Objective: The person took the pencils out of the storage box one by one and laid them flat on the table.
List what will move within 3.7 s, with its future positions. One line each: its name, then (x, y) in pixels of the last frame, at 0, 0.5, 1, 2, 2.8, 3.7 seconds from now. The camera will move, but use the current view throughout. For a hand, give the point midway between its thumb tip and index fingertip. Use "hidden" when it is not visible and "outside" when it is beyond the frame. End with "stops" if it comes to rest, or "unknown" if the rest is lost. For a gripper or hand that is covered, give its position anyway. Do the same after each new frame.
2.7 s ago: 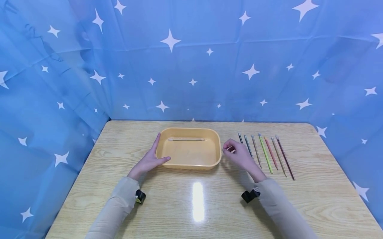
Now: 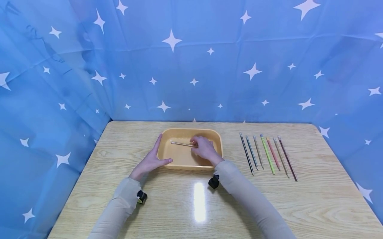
light beige pencil: (189, 145) (188, 148) (190, 148) (192, 144) (219, 146) (239, 150)
right hand: (195, 146) (197, 149) (194, 150) (197, 146) (225, 149) (245, 148)

